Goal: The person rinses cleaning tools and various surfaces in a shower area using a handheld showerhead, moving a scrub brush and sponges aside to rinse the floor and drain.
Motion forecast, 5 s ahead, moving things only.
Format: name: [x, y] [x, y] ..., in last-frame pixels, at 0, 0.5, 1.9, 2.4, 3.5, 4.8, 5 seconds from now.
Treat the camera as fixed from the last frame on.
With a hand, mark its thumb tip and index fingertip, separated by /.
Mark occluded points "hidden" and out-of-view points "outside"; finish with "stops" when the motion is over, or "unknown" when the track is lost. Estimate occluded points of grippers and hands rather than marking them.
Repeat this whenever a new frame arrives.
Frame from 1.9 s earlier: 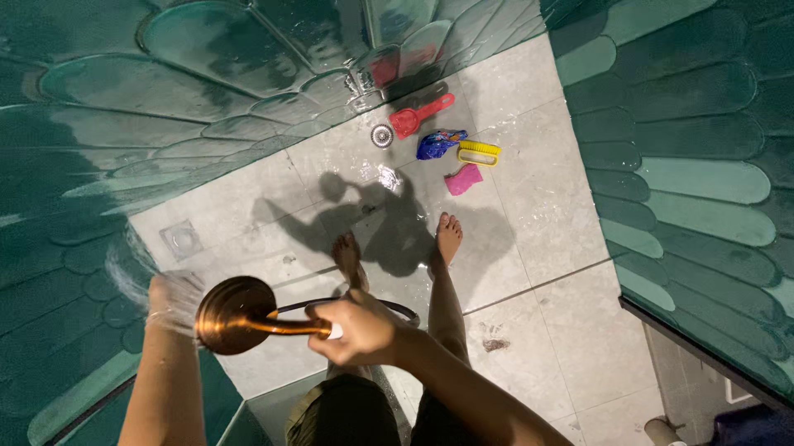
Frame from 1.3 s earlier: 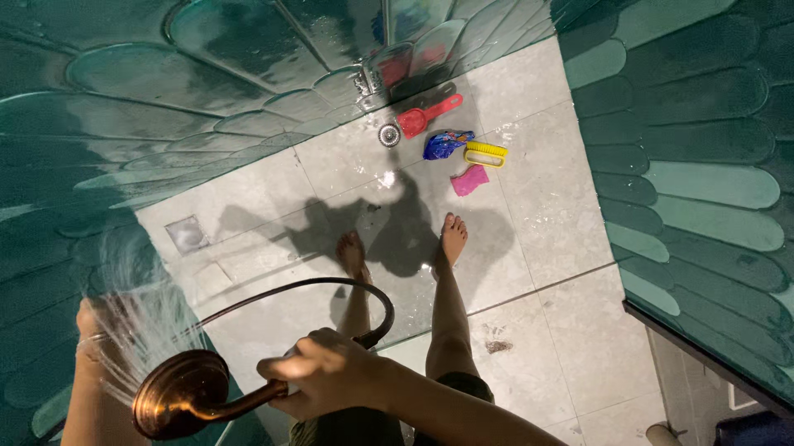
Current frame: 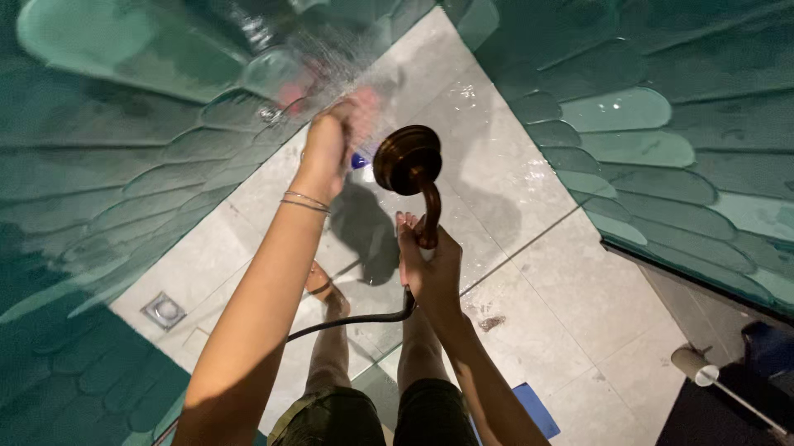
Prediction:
copper handheld showerhead: [421, 177] [578, 170] [763, 319] [755, 287] [743, 243] [716, 238] [727, 237]
left hand: [347, 109]/[366, 98] [516, 126]/[539, 119] [618, 160]/[588, 102] [592, 156]/[562, 105] [584, 167]/[563, 125] [571, 162]/[551, 125] [563, 164]/[540, 128]
right hand: [399, 231]/[399, 244] [534, 214]/[533, 231] [696, 318]/[692, 326] [691, 291]/[686, 302] [686, 255]/[680, 260] [667, 254]/[662, 264] [676, 254]/[674, 265]

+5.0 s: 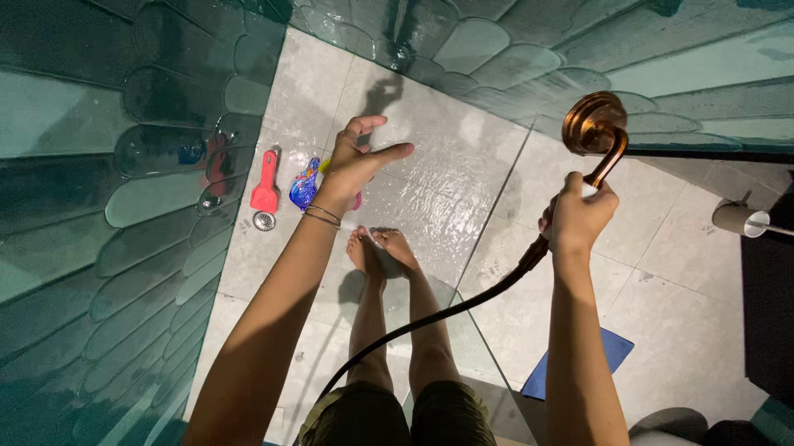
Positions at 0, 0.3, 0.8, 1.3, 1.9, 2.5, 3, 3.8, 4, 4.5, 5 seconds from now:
copper handheld showerhead: [610, 134] [568, 141] [533, 135] [475, 140] [370, 179] [340, 172] [338, 214] [364, 206] [348, 203] [348, 169] [522, 162]
left hand: [408, 151]/[381, 122] [392, 158]/[371, 134] [388, 175]/[380, 158] [374, 157]/[369, 142] [329, 168]/[328, 155] [294, 210]/[300, 204] [270, 209]/[278, 203] [261, 203]/[270, 197] [257, 199]/[267, 196] [246, 173]/[257, 165] [273, 158]/[284, 152]
right hand: [573, 174]/[576, 186] [540, 186]/[539, 200] [509, 183]/[507, 205] [460, 189]/[463, 204] [376, 217]/[385, 230] [337, 219]/[346, 235] [334, 239]/[341, 260] [362, 217]/[366, 236] [343, 216]/[351, 240] [335, 219]/[342, 232] [480, 210]/[481, 218]

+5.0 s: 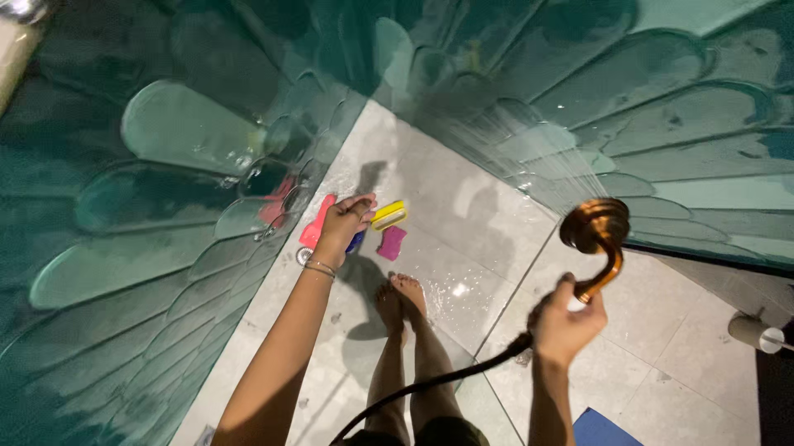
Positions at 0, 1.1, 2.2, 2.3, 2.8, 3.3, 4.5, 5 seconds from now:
copper handheld showerhead: [605, 240] [630, 257] [510, 227] [493, 226] [415, 235] [353, 289] [315, 357] [413, 271]
left hand: [365, 203]/[372, 199] [405, 202]/[410, 201] [318, 227]/[325, 224] [304, 237]/[311, 232] [277, 292]/[285, 283] [291, 313]/[297, 298] [269, 345]/[281, 327] [312, 274]/[321, 265]
right hand: [563, 273]/[563, 280] [595, 291]/[597, 306] [505, 267]/[515, 280] [490, 268]/[501, 280] [427, 276]/[439, 286] [381, 323]/[386, 330] [330, 404]/[339, 408] [396, 312]/[402, 324]

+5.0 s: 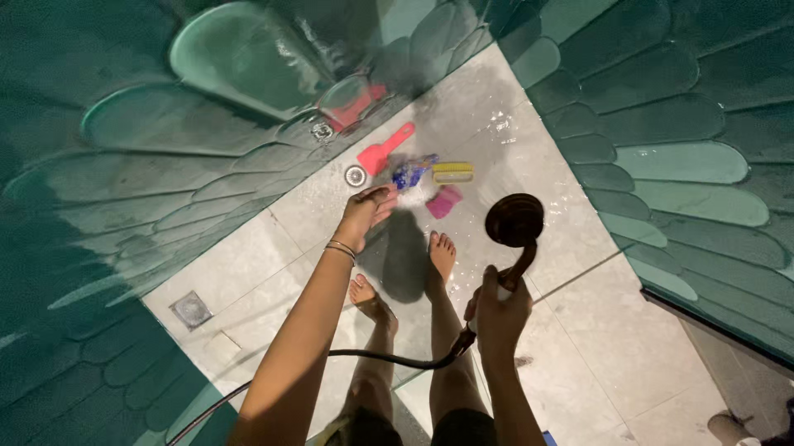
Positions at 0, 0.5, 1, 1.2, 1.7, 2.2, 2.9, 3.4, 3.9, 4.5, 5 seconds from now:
copper handheld showerhead: [524, 234] [576, 253] [502, 334] [539, 322] [561, 342] [484, 316] [478, 287] [502, 294] [574, 289] [539, 200] [459, 175]
left hand: [383, 192]/[393, 188] [401, 211]/[403, 213] [408, 230]/[407, 232] [410, 230]/[410, 231] [418, 226]/[415, 230] [409, 218]/[406, 223] [402, 211]/[400, 215] [419, 205]/[419, 210] [434, 223]/[432, 227] [453, 193]/[451, 191] [452, 175]/[456, 168]
right hand: [483, 268]/[484, 283] [550, 281]/[544, 297] [485, 349]/[484, 363] [509, 343]/[506, 358] [537, 352]/[529, 362] [469, 335]/[467, 350] [468, 305]/[460, 320] [492, 307]/[486, 326] [538, 309]/[531, 318] [518, 217]/[515, 222] [454, 198]/[456, 193]

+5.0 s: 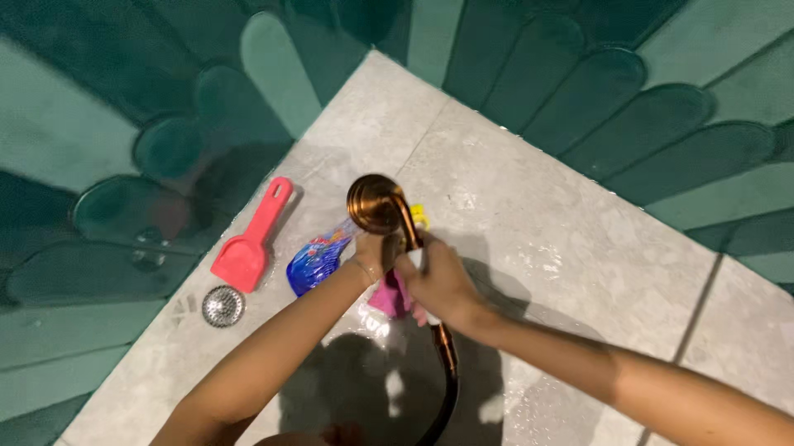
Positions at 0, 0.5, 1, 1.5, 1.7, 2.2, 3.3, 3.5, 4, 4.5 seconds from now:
copper handheld showerhead: [390, 207] [389, 210] [363, 228] [394, 243] [442, 247] [515, 280] [531, 278] [532, 274] [566, 268] [612, 267]
yellow scrub brush: [417, 216] [357, 247] [235, 237] [260, 247] [247, 248] [319, 240] [388, 233] [367, 229] [379, 215] [505, 284]
red long-handled scrub brush: [253, 238] [253, 238] [265, 229] [261, 225] [253, 221] [350, 228] [390, 201] [370, 198] [372, 177] [503, 256]
left hand: [401, 240]/[403, 226] [372, 212]/[360, 185] [261, 235]/[250, 231] [278, 254]/[266, 245] [269, 254]/[246, 259] [326, 237]/[354, 216] [404, 238]/[386, 241] [390, 229]/[363, 242] [397, 229]/[367, 238] [493, 309]/[495, 291]
right hand: [400, 255]/[402, 246] [386, 282]/[395, 284] [379, 300]/[380, 305] [409, 325]/[406, 324] [437, 331]/[447, 341] [500, 368]/[507, 383] [514, 364]/[522, 380] [514, 354]/[519, 370] [535, 338]/[540, 355] [566, 339]/[560, 358]

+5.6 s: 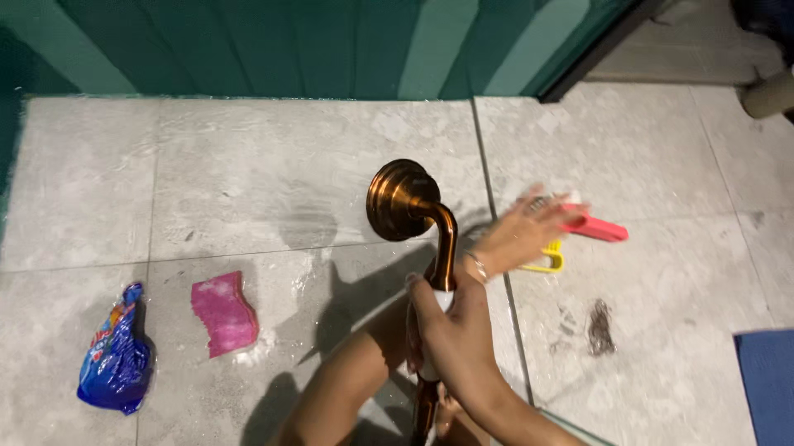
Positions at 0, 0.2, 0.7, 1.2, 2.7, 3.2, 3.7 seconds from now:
copper handheld showerhead: [424, 208] [399, 216] [263, 225] [191, 372] [115, 353] [100, 416] [99, 406]
left hand: [505, 227]/[513, 202] [483, 215]/[491, 188] [197, 241]/[181, 219] outside outside outside outside
right hand: [409, 278]/[412, 290] [392, 280]/[393, 288] [281, 283]/[293, 294] [242, 384]/[260, 353] [200, 385]/[222, 387] [181, 434]/[203, 442] [180, 426]/[199, 436]

